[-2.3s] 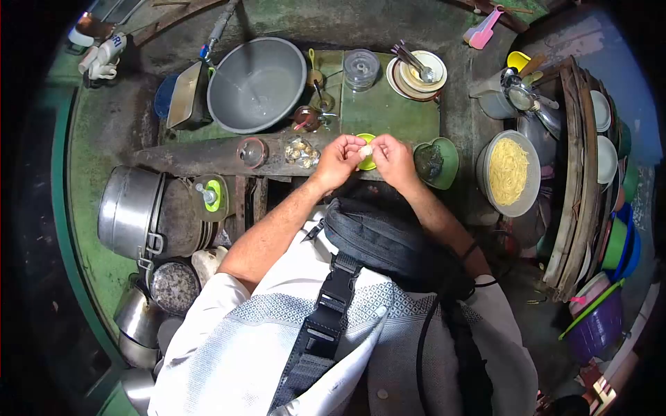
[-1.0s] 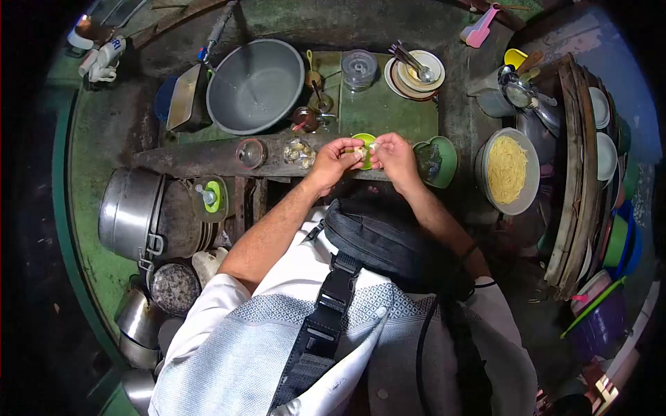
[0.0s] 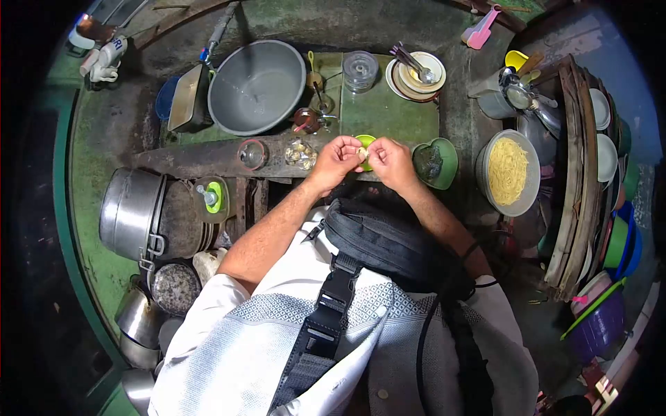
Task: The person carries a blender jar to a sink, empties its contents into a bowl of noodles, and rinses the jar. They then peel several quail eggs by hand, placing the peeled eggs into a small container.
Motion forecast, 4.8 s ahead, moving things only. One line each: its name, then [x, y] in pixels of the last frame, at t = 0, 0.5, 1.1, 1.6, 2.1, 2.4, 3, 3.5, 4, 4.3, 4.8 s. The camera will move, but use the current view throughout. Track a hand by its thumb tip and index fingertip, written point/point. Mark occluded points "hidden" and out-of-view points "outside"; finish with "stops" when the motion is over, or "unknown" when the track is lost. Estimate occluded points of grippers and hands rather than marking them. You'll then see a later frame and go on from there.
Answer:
small speckled quail egg: [362, 153] [362, 152] [360, 151] [359, 148] [362, 148] [362, 148] [359, 147] [359, 147] [340, 148] [341, 151] [351, 150]
left hand: [362, 151]/[362, 142] [357, 148]/[360, 141] [356, 146]/[360, 140] [354, 144]/[357, 139] [359, 145]/[356, 139] [360, 144]/[357, 138] [352, 143]/[357, 135] [354, 143]/[361, 136] [336, 146]/[342, 140] [337, 151]/[340, 141] [350, 149]/[352, 140]

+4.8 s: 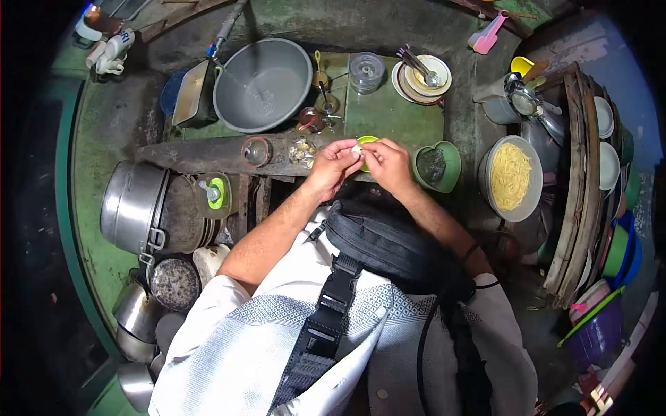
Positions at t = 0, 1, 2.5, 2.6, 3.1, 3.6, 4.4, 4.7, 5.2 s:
small speckled quail egg: [356, 151] [361, 150] hidden hidden hidden [259, 148] stops
small speckled quail egg: hidden hidden hidden hidden hidden hidden [299, 160] [338, 152] [356, 154]
left hand: [354, 150]/[357, 141] [357, 149]/[359, 141] [309, 165]/[306, 162] [286, 159]/[284, 156] [266, 151]/[265, 146] [312, 166]/[305, 156] [305, 162]/[300, 150] [341, 159]/[334, 145] [362, 161]/[355, 146]
right hand: [367, 151]/[367, 144] [368, 147]/[368, 147] [374, 154]/[378, 155] [372, 157]/[375, 158] [364, 162]/[368, 162] [366, 161]/[370, 161] [362, 159]/[364, 157] [354, 152]/[354, 147] [368, 151]/[368, 146]

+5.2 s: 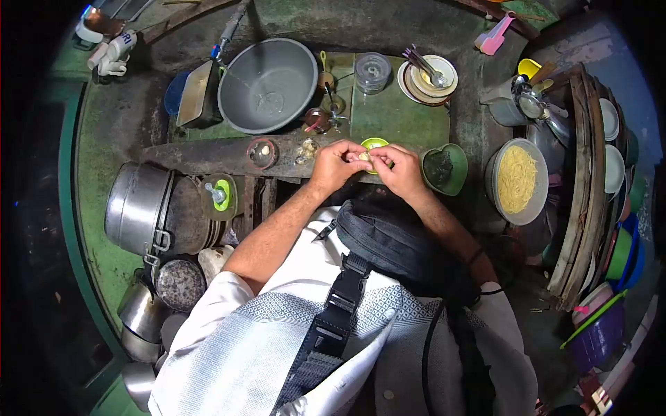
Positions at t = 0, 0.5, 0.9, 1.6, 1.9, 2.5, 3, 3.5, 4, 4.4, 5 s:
left hand: [370, 164]/[362, 149] [369, 165]/[361, 150] [369, 168]/[364, 153] [366, 168]/[365, 155] [362, 165]/[364, 148] [365, 163]/[366, 148] [366, 163]/[369, 149] [361, 157]/[363, 144] [367, 160]/[369, 146] [369, 160]/[369, 148] [364, 151]/[362, 138]

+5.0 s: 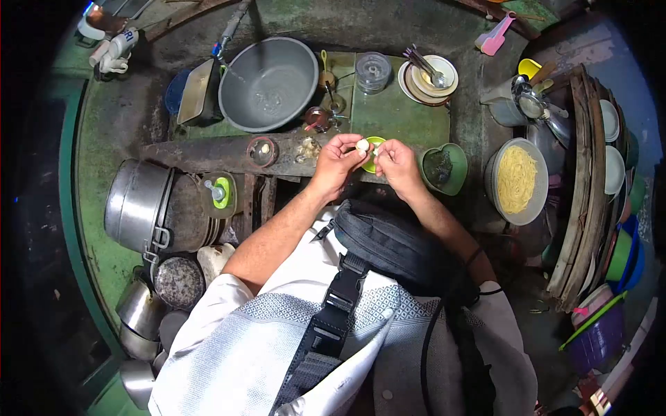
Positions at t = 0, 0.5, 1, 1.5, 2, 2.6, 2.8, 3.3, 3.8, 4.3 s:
small speckled quail egg: [362, 146] [364, 146] [363, 144] [365, 153] [368, 154] [366, 158] [366, 159] [365, 161] [367, 158] [360, 155]
left hand: [364, 150]/[361, 137] [362, 149]/[362, 136] [359, 144]/[359, 134] [362, 145]/[365, 141] [365, 147]/[367, 143] [363, 153]/[365, 149] [362, 157]/[365, 151] [361, 158]/[362, 151] [356, 154]/[361, 148] [354, 150]/[361, 142]

